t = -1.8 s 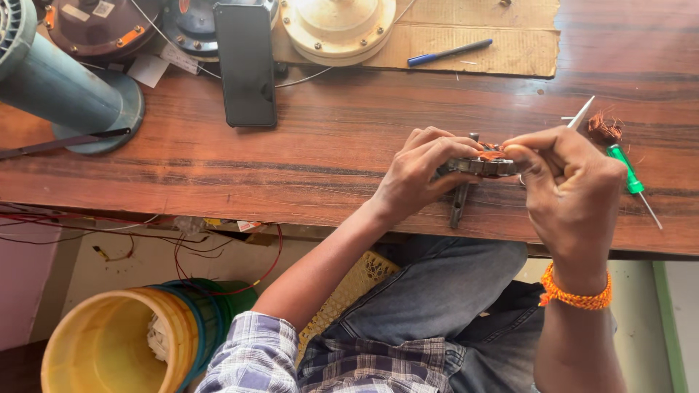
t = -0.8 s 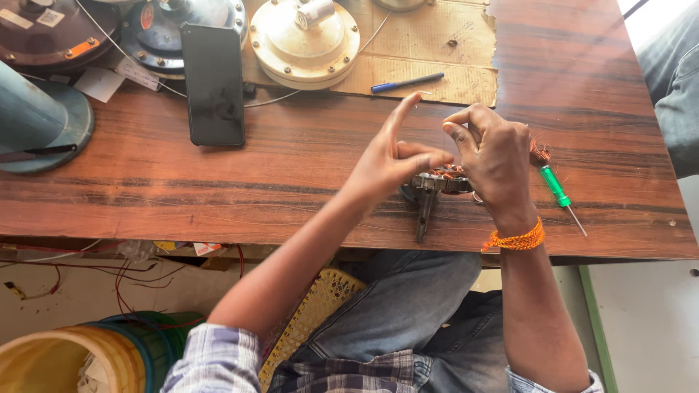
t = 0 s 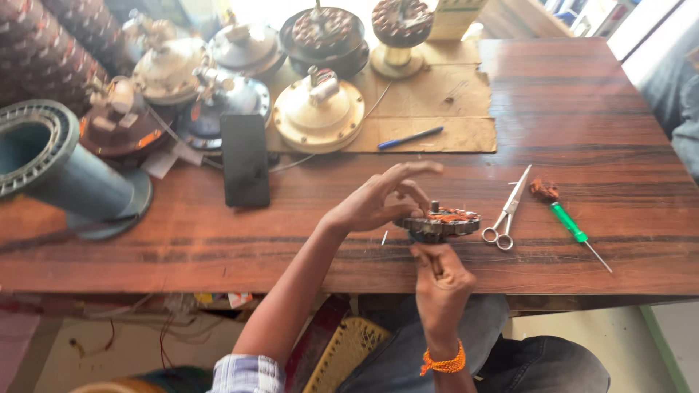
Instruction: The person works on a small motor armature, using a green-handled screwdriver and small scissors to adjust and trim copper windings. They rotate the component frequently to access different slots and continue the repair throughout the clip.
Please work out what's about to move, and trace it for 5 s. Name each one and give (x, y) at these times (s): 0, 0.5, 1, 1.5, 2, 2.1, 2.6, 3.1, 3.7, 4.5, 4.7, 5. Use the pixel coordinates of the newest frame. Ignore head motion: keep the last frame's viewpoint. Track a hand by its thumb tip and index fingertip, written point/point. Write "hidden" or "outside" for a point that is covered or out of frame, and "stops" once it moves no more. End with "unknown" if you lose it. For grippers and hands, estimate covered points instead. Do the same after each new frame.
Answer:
thin copper wire strand: (414, 245) (482, 243) (450, 212) (439, 192) (416, 239) (416, 246) (488, 244) (462, 206) (469, 216) (426, 217) (420, 232) (422, 244)
left hand: (423, 217)/(440, 164) (438, 240)/(434, 216) (441, 240)/(434, 219) (442, 204)/(429, 135) (426, 216)/(430, 146) (426, 225)/(438, 161) (448, 245)/(445, 220) (443, 242)/(443, 218) (445, 242)/(442, 216) (428, 216)/(422, 137) (424, 216)/(424, 142) (422, 214)/(439, 183)
right hand: (418, 249)/(418, 249) (488, 246)/(494, 244) (455, 208)/(460, 205) (444, 188)/(451, 186) (420, 242)/(427, 244) (420, 247)/(424, 250) (494, 244)/(499, 243) (467, 203)/(470, 199) (478, 217)/(479, 212) (430, 216)/(438, 213) (424, 235)/(432, 237) (425, 246)/(431, 251)

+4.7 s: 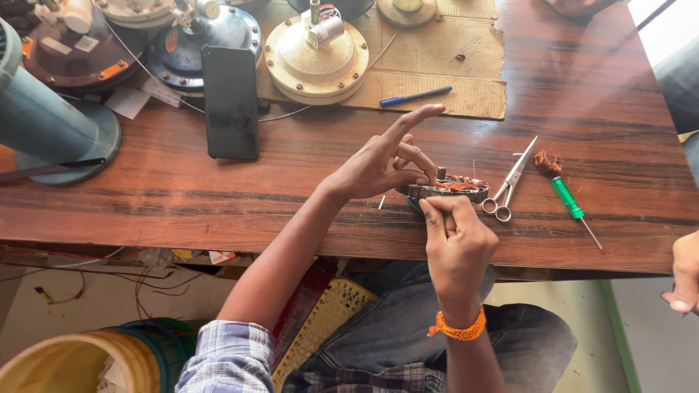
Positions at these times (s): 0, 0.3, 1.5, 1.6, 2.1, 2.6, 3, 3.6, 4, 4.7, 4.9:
round motor armature with copper windings: (442, 189) (440, 189) (444, 195) (443, 193) (423, 195) (429, 186) (431, 188) (433, 183) (445, 187) (441, 181) (442, 180)
thin copper wire strand: (422, 199) (420, 212) (445, 221) (444, 221) (440, 222) (436, 223) (464, 225) (483, 230) (486, 231) (516, 216) (523, 181)
left hand: (427, 183)/(437, 102) (425, 180)/(447, 148) (446, 214)/(452, 183) (444, 211)/(451, 181) (425, 214)/(428, 187) (427, 207)/(435, 177) (430, 207)/(442, 176) (353, 119)/(388, 96) (458, 203)/(458, 175) (448, 196)/(444, 174) (448, 197)/(444, 172)
right hand: (426, 202)/(434, 205) (423, 214)/(429, 219) (448, 227)/(451, 224) (446, 224)/(449, 221) (437, 227)/(438, 228) (447, 234)/(444, 230) (471, 230)/(473, 226) (497, 233)/(488, 235) (492, 235)/(492, 233) (525, 217)/(527, 216) (536, 186)/(540, 184)

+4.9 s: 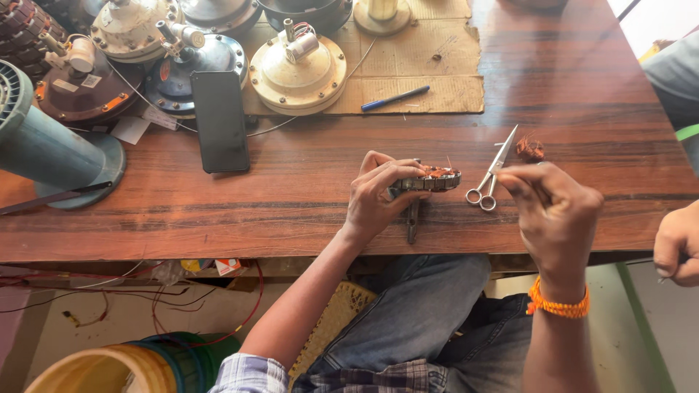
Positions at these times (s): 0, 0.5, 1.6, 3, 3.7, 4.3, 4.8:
thin copper wire strand: (494, 172) (447, 116) (398, 204) (430, 212) (441, 207) (456, 212) (453, 176)
left hand: (426, 195)/(420, 172) (428, 192)/(422, 168) (409, 172)/(432, 133) (480, 126)/(488, 90) (423, 173)/(427, 130) (429, 200)/(427, 174) (435, 200)/(430, 175)
right hand: (506, 176)/(510, 174) (449, 112)/(454, 108) (403, 209)/(405, 205) (435, 213)/(438, 217) (445, 210)/(447, 207) (462, 214)/(462, 211) (458, 174)/(462, 175)

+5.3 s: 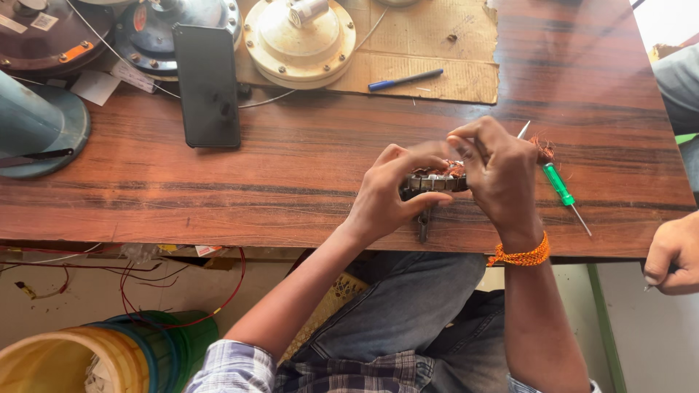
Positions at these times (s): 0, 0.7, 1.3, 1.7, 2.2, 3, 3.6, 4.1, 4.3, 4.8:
thin copper wire strand: (448, 140) (419, 196) (485, 192) (464, 154) (438, 172) (475, 194) (449, 150) (425, 191) (417, 198) (426, 198)
left hand: (449, 198)/(438, 139) (426, 169)/(448, 99) (444, 198)/(447, 173) (448, 201)/(448, 146) (433, 171)/(443, 82) (445, 197)/(448, 170) (457, 178)/(441, 93) (430, 173)/(454, 93) (421, 173)/(446, 112) (423, 185)/(435, 157)
right hand: (452, 135)/(457, 135) (424, 200)/(430, 204) (489, 189)/(498, 192) (469, 150)/(474, 152) (444, 171)/(450, 167) (481, 195)/(488, 196) (458, 149)/(457, 146) (427, 196)/(432, 194) (418, 202)/(421, 202) (428, 201)/(426, 201)

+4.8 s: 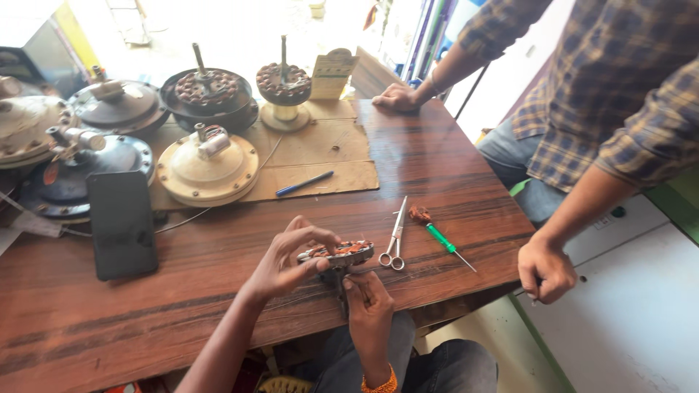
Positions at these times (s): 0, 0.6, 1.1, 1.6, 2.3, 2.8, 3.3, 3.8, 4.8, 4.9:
thin copper wire strand: (345, 277) (351, 273) (364, 271) (368, 260) (363, 270) (360, 278) (374, 268) (355, 238) (329, 265) (324, 266)
left hand: (331, 266)/(337, 240) (338, 272)/(338, 250) (336, 270)/(336, 249) (341, 261)/(340, 239) (343, 268)/(342, 241) (350, 270)/(346, 245) (344, 269)/(345, 244) (353, 267)/(347, 242) (334, 253)/(334, 195) (332, 254)/(333, 197)
right hand: (347, 280)/(346, 280) (351, 276)/(345, 273) (367, 275)/(357, 291) (372, 256)/(353, 270) (364, 272)/(355, 277) (365, 279)/(362, 283) (382, 269)/(379, 268) (357, 233)/(361, 232) (333, 265)/(342, 265) (328, 268)/(336, 268)

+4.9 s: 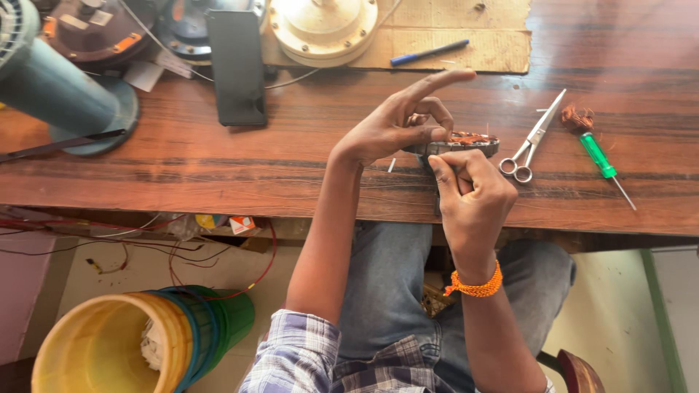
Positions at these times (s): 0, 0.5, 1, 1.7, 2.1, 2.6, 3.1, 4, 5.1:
round motor armature with copper windings: (452, 144) (454, 145) (456, 147) (462, 150) (466, 150) (467, 150) (458, 150) (450, 142) (457, 147)
thin copper wire strand: (430, 156) (431, 162) (448, 165) (471, 167) (491, 187) (508, 155) (463, 110) hidden (443, 169)
left hand: (445, 143)/(463, 71) (446, 138)/(471, 77) (457, 137)/(475, 114) (461, 163)/(467, 137) (460, 168)/(466, 137) (465, 166)/(467, 137) (459, 164)/(460, 135) (466, 131)/(488, 80) (447, 139)/(465, 53)
right hand: (434, 159)/(445, 161) (436, 164)/(439, 165) (447, 167)/(452, 167) (473, 170)/(473, 168) (495, 190)/(498, 190) (513, 151)/(522, 153) (470, 106)/(472, 105) (479, 99)/(478, 90) (449, 172)/(455, 176)

